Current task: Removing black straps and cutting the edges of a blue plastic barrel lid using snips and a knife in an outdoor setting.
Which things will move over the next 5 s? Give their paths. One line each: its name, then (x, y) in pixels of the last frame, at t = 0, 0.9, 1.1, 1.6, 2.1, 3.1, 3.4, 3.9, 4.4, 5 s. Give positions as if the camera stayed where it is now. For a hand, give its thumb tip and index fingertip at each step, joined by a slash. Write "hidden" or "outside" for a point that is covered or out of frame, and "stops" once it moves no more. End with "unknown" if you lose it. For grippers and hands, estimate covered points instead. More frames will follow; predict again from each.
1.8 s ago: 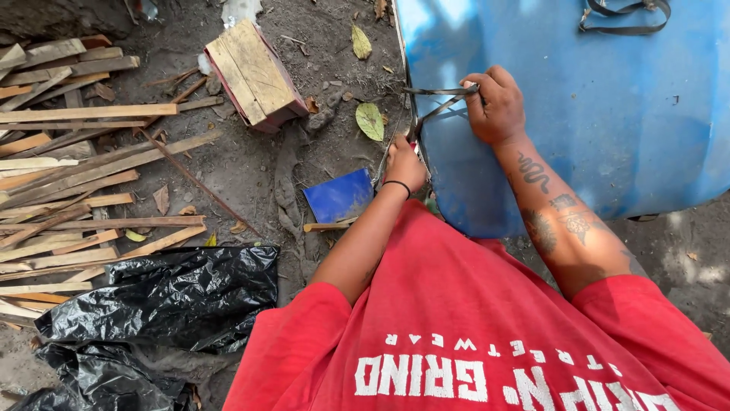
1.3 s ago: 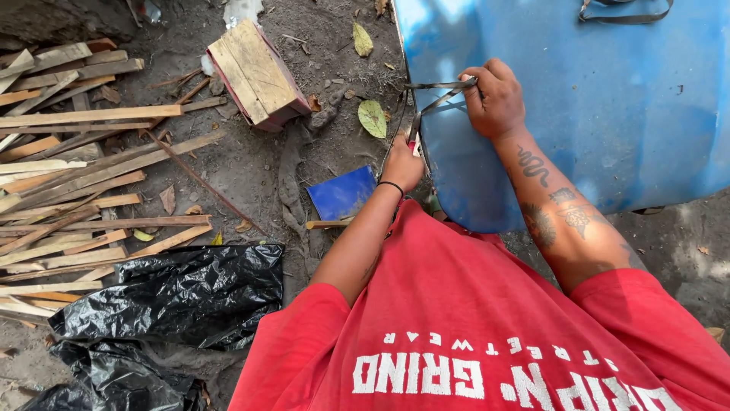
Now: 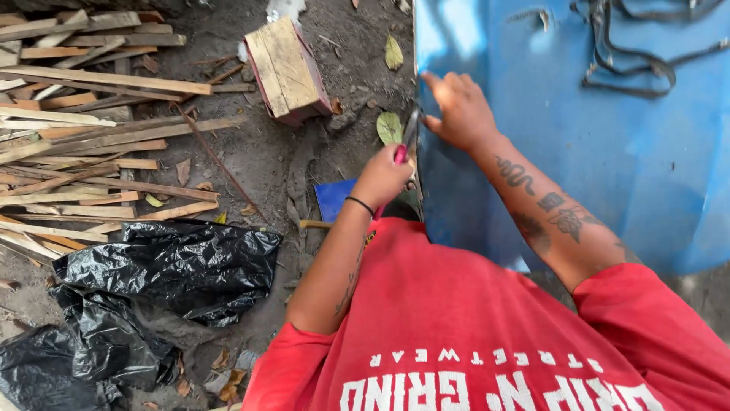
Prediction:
pink-handled snips: (403, 148) (414, 97) (411, 97) (378, 99) (405, 133) (402, 26) (395, 24) (366, 24) outside outside
long black strap: (425, 111) (423, 127) (424, 125) (425, 111) (447, 102) (439, 103) (439, 97) (450, 67) (456, 58) (460, 57)
left hand: (415, 171)/(414, 162) (408, 122)/(408, 96) (408, 115)/(405, 101) (386, 113)/(390, 102) (411, 154)/(416, 139) (402, 49)/(397, 35) (391, 49)/(398, 42) (368, 48)/(376, 34) outside outside
right hand: (427, 120)/(425, 75) (425, 138)/(423, 127) (426, 135)/(423, 124) (422, 128)/(421, 119) (438, 100)/(447, 119) (430, 107)/(442, 121) (430, 101)/(442, 118) (451, 81)/(452, 97) (453, 61)/(451, 84) (467, 57)/(456, 78)

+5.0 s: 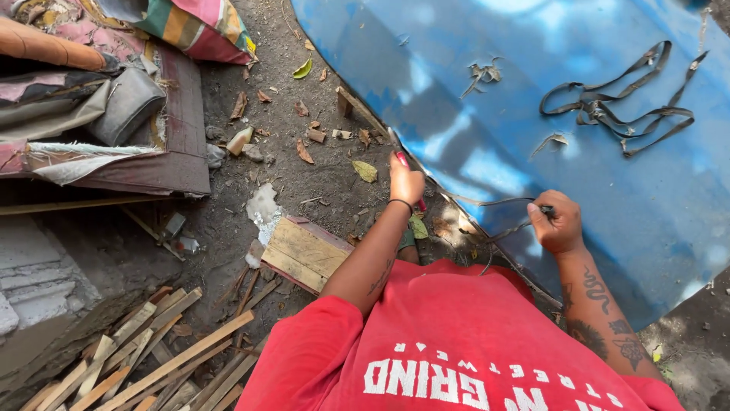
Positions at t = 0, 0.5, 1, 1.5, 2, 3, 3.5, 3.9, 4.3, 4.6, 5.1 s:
pink-handled snips: (401, 159) (400, 150) (385, 153) (377, 164) (348, 165) (353, 171) (359, 173) (356, 161) (352, 110) (360, 115) (340, 109)
long black strap: (521, 201) (522, 200) (517, 197) (518, 199) (511, 187) (518, 188) (524, 191) (531, 192) (527, 197) (527, 198) (518, 202)
large blue plastic lid: (553, 114) (553, 114) (553, 114) (553, 114) (558, 147) (562, 113) (556, 99) (556, 99) (556, 99) (561, 96) (554, 105)
left hand: (418, 179)/(397, 154) (411, 161)/(394, 147) (392, 169)/(382, 157) (393, 167)/(385, 156) (362, 174)/(354, 162) (367, 184)/(361, 169) (370, 183)/(369, 174) (363, 163)/(359, 155) (363, 117)/(351, 106) (369, 123)/(356, 106) (340, 118)/(331, 115)
right hand: (530, 200)/(532, 217) (533, 197)/(534, 214) (528, 197)/(533, 213) (526, 198)/(529, 216) (534, 193)/(538, 212) (537, 188)/(534, 210) (547, 192)/(540, 213) (557, 193)/(552, 217) (553, 201)/(549, 219) stops

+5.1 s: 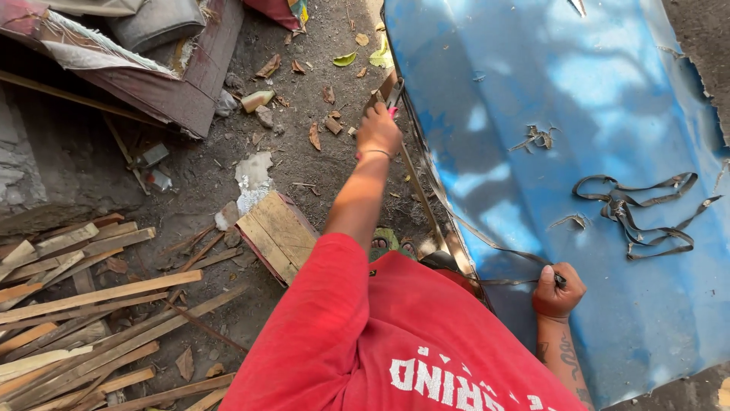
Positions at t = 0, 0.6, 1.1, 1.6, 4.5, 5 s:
pink-handled snips: (391, 108) (343, 107) (360, 107) (376, 53) outside outside
long black strap: (522, 256) (528, 244) (545, 202) (537, 229) hidden hidden
large blue plastic lid: (582, 183) (570, 183) (560, 160) (559, 132) hidden (516, 97)
left hand: (387, 117)/(379, 111) (344, 127)/(342, 122) (362, 114)/(364, 111) (374, 61)/(375, 57) (343, 10)/(354, 6) outside
right hand: (552, 264)/(545, 279) (556, 260)/(551, 276) (632, 244)/(611, 254) (617, 241)/(601, 249) unknown

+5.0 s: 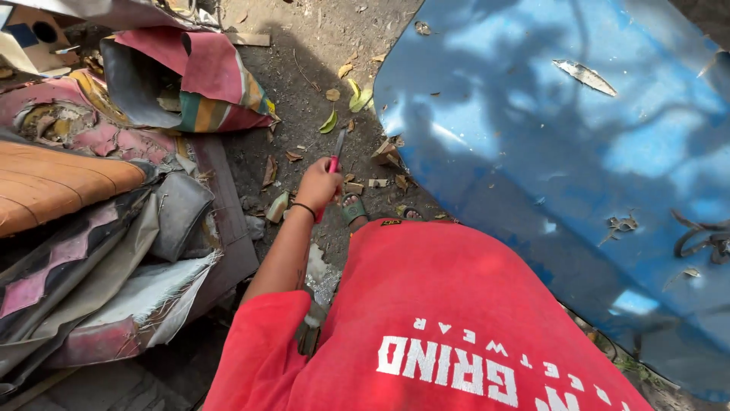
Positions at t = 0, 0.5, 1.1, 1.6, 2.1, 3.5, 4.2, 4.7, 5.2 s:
pink-handled snips: (334, 163) (344, 164) (324, 188) (321, 147) (360, 130) (347, 120) (339, 101) (359, 90) (363, 77)
black edge strap: hidden hidden (368, 112) (360, 112) (373, 129) (369, 126) (366, 120) stops
left hand: (337, 188)/(340, 175) (350, 185)/(351, 174) (330, 201)/(338, 186) (323, 163)/(331, 148) (363, 156)/(363, 121) (337, 131)/(337, 121) (339, 113)/(349, 104) (354, 103)/(366, 89) (354, 86)/(353, 88)

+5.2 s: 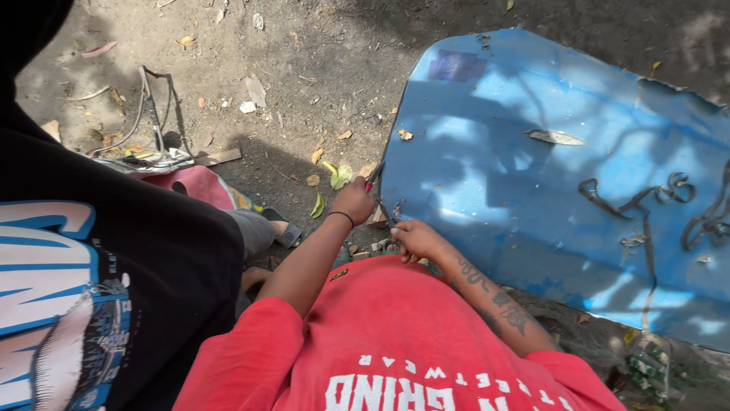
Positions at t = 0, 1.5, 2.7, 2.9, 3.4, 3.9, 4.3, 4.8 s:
pink-handled snips: (371, 183) (337, 214) (377, 152) (376, 146) (381, 145) (379, 149) (380, 160) (386, 154)
black edge strap: (386, 213) (388, 212) (385, 215) (385, 213) (386, 213) (379, 190) (388, 220) (390, 210)
left hand: (366, 194)/(364, 194) (342, 219)/(342, 208) (368, 173)/(379, 145) (361, 168)/(378, 141) (372, 161)/(371, 157) (376, 159)/(378, 159) (378, 171)/(379, 169) (389, 165)/(389, 163)
right hand: (392, 231)/(390, 242) (396, 232)/(394, 243) (393, 230)/(393, 243) (393, 231)/(393, 243) (393, 230)/(394, 242) (385, 181)/(387, 193) (395, 233)/(396, 248) (394, 227)/(394, 241)

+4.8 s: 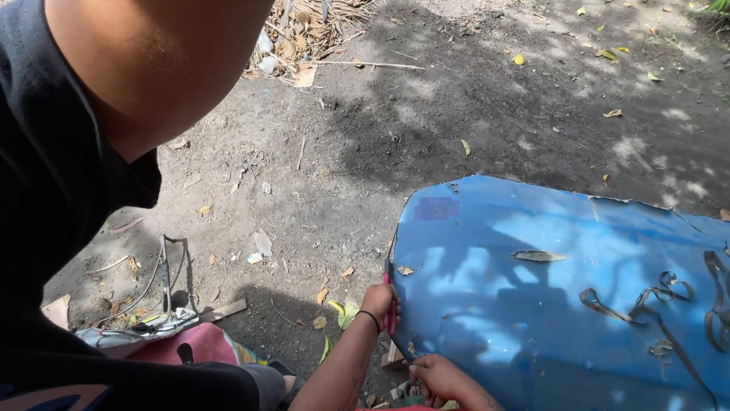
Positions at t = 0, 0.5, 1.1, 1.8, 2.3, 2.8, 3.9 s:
pink-handled snips: (389, 291) (380, 279) (359, 298) (382, 351) (369, 350) (347, 365) (403, 291)
black edge strap: (401, 348) (400, 348) (404, 336) (409, 328) (411, 333) (412, 334) (423, 320)
large blue plastic lid: (582, 297) (582, 297) (582, 297) (582, 297) (582, 297) (582, 297) (642, 359)
left hand: (393, 301)/(393, 299) (380, 296)/(377, 292) (364, 307)/(365, 298) (386, 368)/(388, 357) (381, 349)/(377, 354) (361, 360)/(358, 363) (404, 307)/(396, 294)
right hand: (409, 367)/(412, 385) (413, 368)/(415, 385) (420, 369)/(417, 382) (427, 361)/(420, 371) (427, 364)/(419, 370) (426, 366)/(417, 371) (437, 325)/(435, 322)

